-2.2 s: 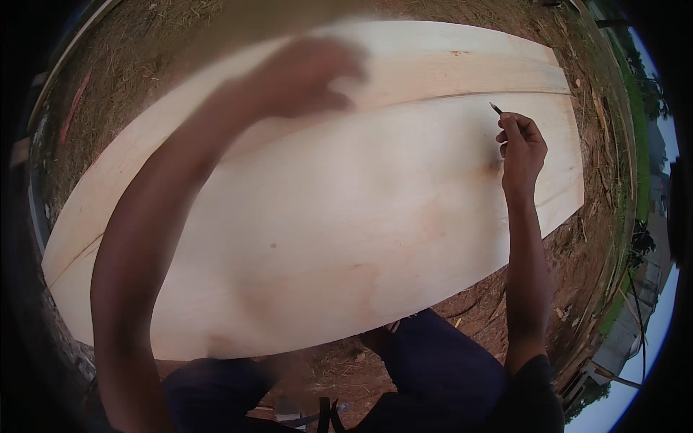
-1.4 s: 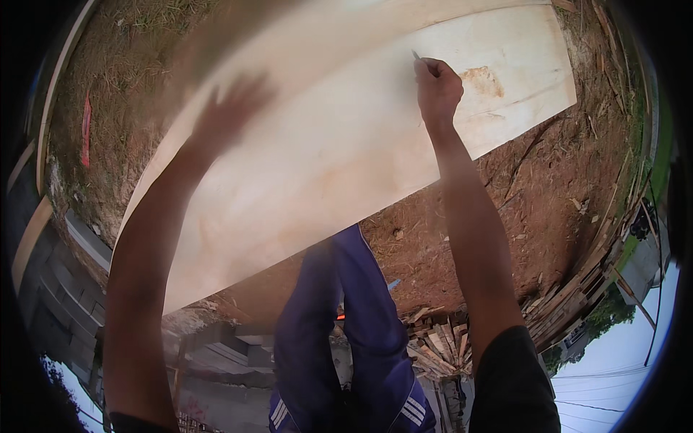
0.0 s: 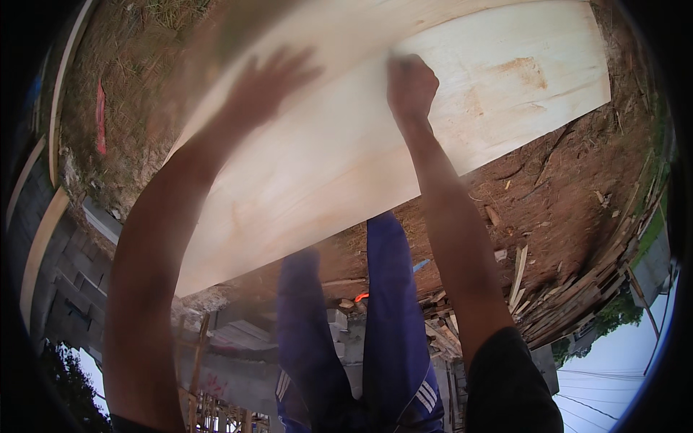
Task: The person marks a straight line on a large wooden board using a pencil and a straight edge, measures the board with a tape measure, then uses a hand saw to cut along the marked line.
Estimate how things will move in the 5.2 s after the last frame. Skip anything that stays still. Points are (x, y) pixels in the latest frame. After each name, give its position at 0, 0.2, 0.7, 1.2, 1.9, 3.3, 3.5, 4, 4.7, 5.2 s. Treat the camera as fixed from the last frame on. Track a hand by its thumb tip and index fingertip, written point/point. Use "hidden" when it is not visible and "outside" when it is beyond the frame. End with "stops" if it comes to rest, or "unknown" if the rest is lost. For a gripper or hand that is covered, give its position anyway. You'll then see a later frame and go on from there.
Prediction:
dark pencil: (393, 55) (363, 75) (295, 130) (418, 48) (434, 48) (302, 114) (300, 112) (277, 126) (216, 183) (191, 211)
left hand: (274, 107)/(319, 68) (272, 102)/(324, 66) (272, 103)/(327, 65) (272, 108)/(323, 67) (271, 106)/(317, 69) (195, 184)/(216, 155) (196, 183)/(215, 156) (195, 177)/(217, 159) (191, 189)/(205, 164) (192, 186)/(204, 164)
right hand: (391, 61)/(394, 66) (332, 95)/(337, 101) (290, 126)/(295, 126) (414, 48)/(415, 48) (431, 53)/(435, 56) (296, 118)/(305, 115) (294, 118)/(304, 114) (272, 134)/(284, 130) (200, 206)/(207, 205) (192, 214)/(198, 214)

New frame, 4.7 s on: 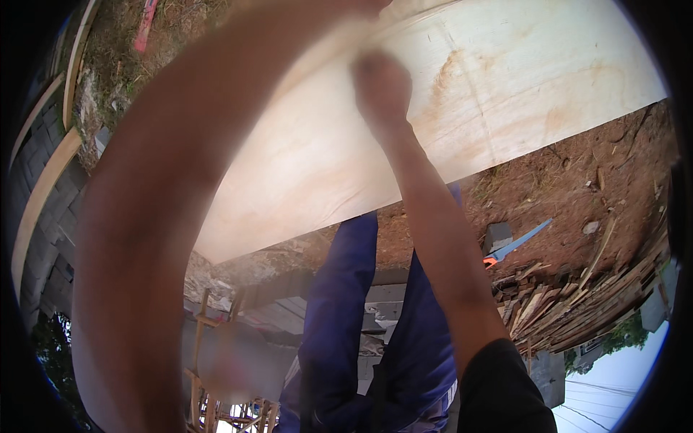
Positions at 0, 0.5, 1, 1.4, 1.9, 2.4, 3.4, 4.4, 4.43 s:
dark pencil: (414, 26) (326, 74) (510, 2) (502, 3) (491, 8) (492, 5) (344, 66) (317, 86) (327, 79)
left hand: (371, 14)/outside (378, 8)/outside (367, 10)/outside (360, 11)/outside (357, 14)/outside (355, 14)/outside (229, 117)/(259, 93) stops
right hand: (358, 60)/(364, 66) (326, 77)/(336, 83) (508, 0)/(507, 3) (498, 1)/(499, 10) (490, 6)/(490, 14) (489, 4)/(490, 13) (335, 69)/(346, 73) (310, 91)/(320, 88) (319, 83)/(330, 81)

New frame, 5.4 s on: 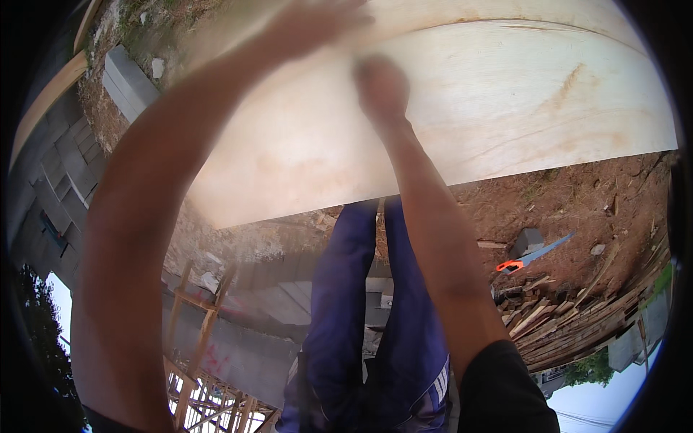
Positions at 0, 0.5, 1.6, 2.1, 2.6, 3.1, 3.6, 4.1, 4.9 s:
dark pencil: hidden hidden (282, 97) (289, 95) (294, 114) (192, 173) hidden hidden hidden
left hand: (326, 40)/(371, 17) (262, 78)/(307, 52) (271, 84)/(313, 50) (271, 84)/(312, 49) (209, 118)/(230, 94) (178, 150)/(195, 123) (178, 147)/(195, 124) (175, 142)/(194, 125) (177, 140)/(195, 125)
right hand: (359, 65)/(366, 69) (374, 63)/(378, 65) (277, 98)/(285, 101) (283, 97)/(292, 96) (285, 117)/(293, 108) (195, 177)/(196, 174) (178, 172)/(181, 171) stops

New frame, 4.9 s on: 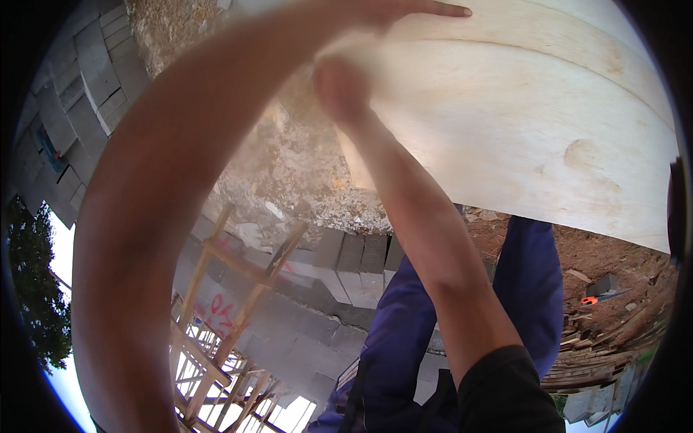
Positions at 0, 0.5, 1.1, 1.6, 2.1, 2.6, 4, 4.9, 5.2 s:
dark pencil: hidden hidden (527, 71) (616, 98) (625, 105) (465, 56) (500, 63) (564, 228) (574, 251)
left hand: (388, 13)/(465, 12) (387, 22)/(464, 12) (385, 35)/(462, 13) (367, 29)/(442, 7) (368, 27)/(444, 7) (388, 32)/(466, 12) (366, 33)/(445, 12) (407, 44)/outside (414, 128)/(436, 47)
right hand: (323, 73)/(323, 73) (379, 64)/(387, 70) (524, 72)/(524, 77) (618, 104)/(614, 109) (624, 108)/(619, 114) (462, 66)/(465, 74) (500, 67)/(502, 75) (567, 236)/(566, 232) (576, 258)/(572, 255)

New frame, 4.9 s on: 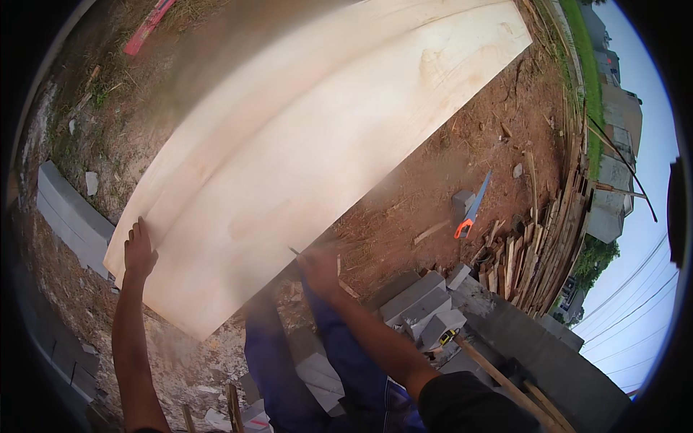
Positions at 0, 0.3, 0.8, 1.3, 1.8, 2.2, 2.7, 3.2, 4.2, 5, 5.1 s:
dark pencil: (297, 253) (319, 255) (342, 251) (365, 247) (360, 303) (351, 331) (355, 352) (311, 329) hidden (404, 349) (402, 350)
long narrow plywood strip: (298, 80) (321, 73) (366, 83) (321, 3) outside outside outside (226, 43) stops
yellow and black tape measure: (446, 338) (446, 338) (446, 338) (446, 338) (446, 338) (446, 338) (446, 338) (446, 338) (445, 330) (427, 354) (425, 355)
left hand: (152, 253)/(139, 217) (159, 296)/(140, 264) (185, 371)/(151, 347) (94, 281)/(56, 229) unknown
right hand: (301, 255)/(305, 252) (323, 256)/(327, 256) (368, 256)/(371, 255) (364, 250)/(365, 250) (357, 307)/(359, 306) (349, 334)/(352, 331) (356, 356)/(359, 354) (312, 349)/(313, 337) (438, 325)/(439, 331) (425, 347)/(420, 334) (422, 349)/(417, 338)

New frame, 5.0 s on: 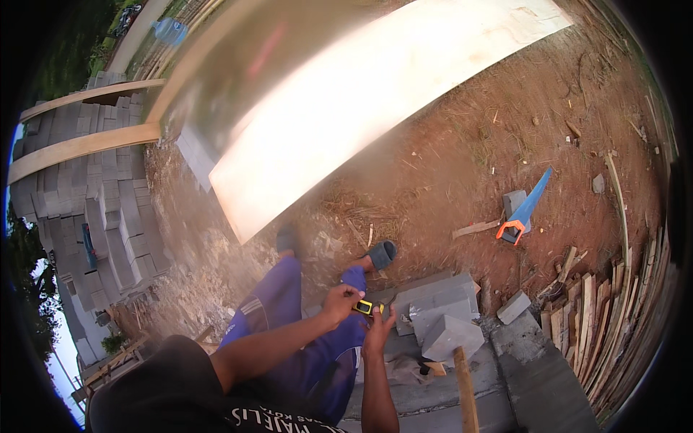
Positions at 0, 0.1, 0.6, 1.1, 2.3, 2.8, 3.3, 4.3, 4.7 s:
dark pencil: (351, 293) (350, 295) (334, 291) hidden hidden hidden hidden hidden hidden
yellow and black tape measure: (366, 307) (363, 308) (328, 309) (277, 302) (249, 254) (247, 254) (251, 225) (355, 162) (363, 163)
left hand: (363, 294)/(360, 294) (361, 295)/(358, 294) (343, 299)/(341, 294) (239, 243)/(237, 240) (242, 284)/(240, 283) (241, 283)/(240, 285) (241, 280)/(240, 282) (262, 270)/(249, 265) (268, 272)/(255, 269)
right hand: (376, 308)/(389, 304) (373, 310)/(385, 307) (333, 305)/(345, 287) (285, 302)/(289, 300) (257, 244)/(262, 248) (256, 244)/(262, 247) (262, 214)/(266, 216) (361, 157)/(366, 160) (368, 156)/(373, 161)

